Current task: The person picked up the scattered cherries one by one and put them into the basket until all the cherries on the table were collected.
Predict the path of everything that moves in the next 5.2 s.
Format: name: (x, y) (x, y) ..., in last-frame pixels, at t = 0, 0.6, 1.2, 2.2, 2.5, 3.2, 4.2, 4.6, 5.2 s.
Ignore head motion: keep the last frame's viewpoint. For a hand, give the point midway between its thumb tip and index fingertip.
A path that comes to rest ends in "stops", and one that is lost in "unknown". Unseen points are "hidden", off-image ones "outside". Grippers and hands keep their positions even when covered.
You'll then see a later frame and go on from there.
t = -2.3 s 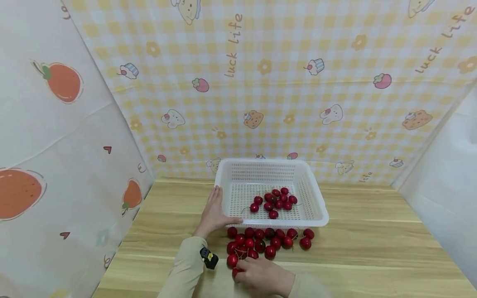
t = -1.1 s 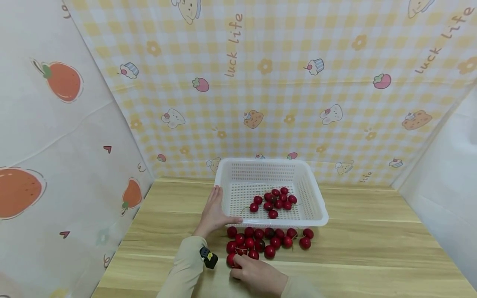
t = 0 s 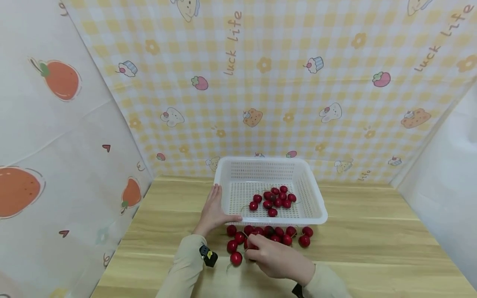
dark red cherry: hidden (254, 260) (260, 202) (283, 189) stops
right hand: (248, 265) (250, 266) (255, 207) (279, 190) (277, 188) (250, 249) (252, 260) stops

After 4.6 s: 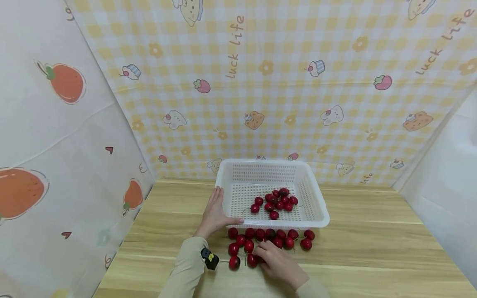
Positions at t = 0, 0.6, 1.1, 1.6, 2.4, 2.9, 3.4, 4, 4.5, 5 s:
red cherry: (261, 259) (262, 256) (267, 206) (264, 164) (263, 181) (255, 195) stops
right hand: (255, 263) (256, 261) (260, 210) (258, 169) (259, 188) (250, 171) (258, 229) (272, 263) (270, 266) (271, 259)

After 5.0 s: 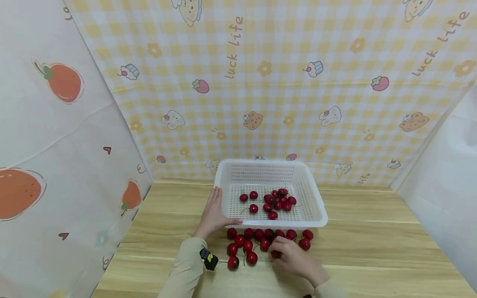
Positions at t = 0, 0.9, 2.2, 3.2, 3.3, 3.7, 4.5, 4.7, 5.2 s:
red cherry: (276, 254) (280, 164) hidden (293, 192) stops
red cherry: (287, 243) (287, 243) (287, 243) (286, 245) (285, 245) (285, 246) (286, 248) (286, 248) (288, 212)
right hand: (269, 259) (276, 169) (273, 179) (275, 247) (277, 247) (281, 247) (282, 251) (282, 251) (281, 216)

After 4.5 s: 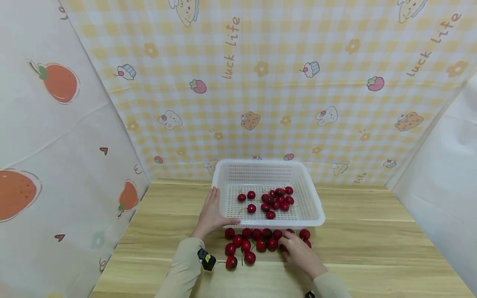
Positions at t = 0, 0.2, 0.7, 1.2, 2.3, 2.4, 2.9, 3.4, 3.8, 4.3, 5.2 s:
red cherry: (283, 248) (283, 247) (285, 211) (284, 166) (287, 185) stops
right hand: (279, 250) (280, 251) (278, 215) (280, 170) (278, 167) (279, 167) (290, 240) (302, 248) (302, 241) (300, 247) (303, 245)

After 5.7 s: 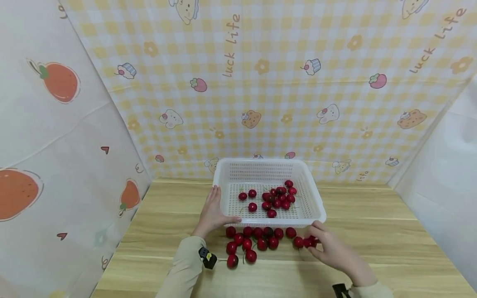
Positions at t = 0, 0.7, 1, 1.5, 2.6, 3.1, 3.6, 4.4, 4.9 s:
red cherry: (310, 242) (298, 158) (285, 163) (284, 180) (275, 187) stops
red cherry: (298, 243) (298, 243) (298, 243) (298, 243) (298, 243) (300, 243) (297, 244) (298, 244) (300, 215)
right hand: (306, 246) (293, 164) (284, 164) (282, 181) (291, 204) (294, 246) (292, 248) (292, 248) (291, 219)

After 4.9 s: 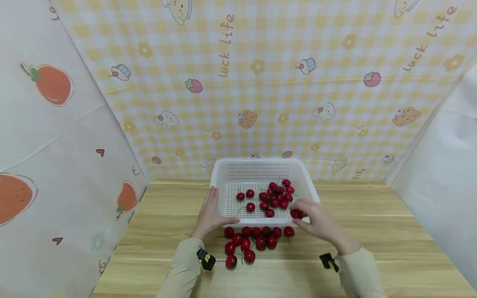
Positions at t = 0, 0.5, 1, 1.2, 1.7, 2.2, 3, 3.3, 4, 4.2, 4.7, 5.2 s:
red cherry: (297, 214) (291, 163) (282, 170) (282, 174) (281, 182) (280, 183) (280, 183) (280, 183) (280, 183) (280, 183) (280, 183) hidden
red cherry: (288, 232) (288, 232) (288, 232) (288, 232) (288, 232) (288, 232) (288, 232) (288, 234) (290, 239) (291, 240) (294, 240) (281, 178)
right hand: (288, 218) (284, 168) (278, 174) (280, 179) (279, 181) (275, 169) (281, 241) (284, 240) (287, 242) (288, 243) (290, 245) (275, 185)

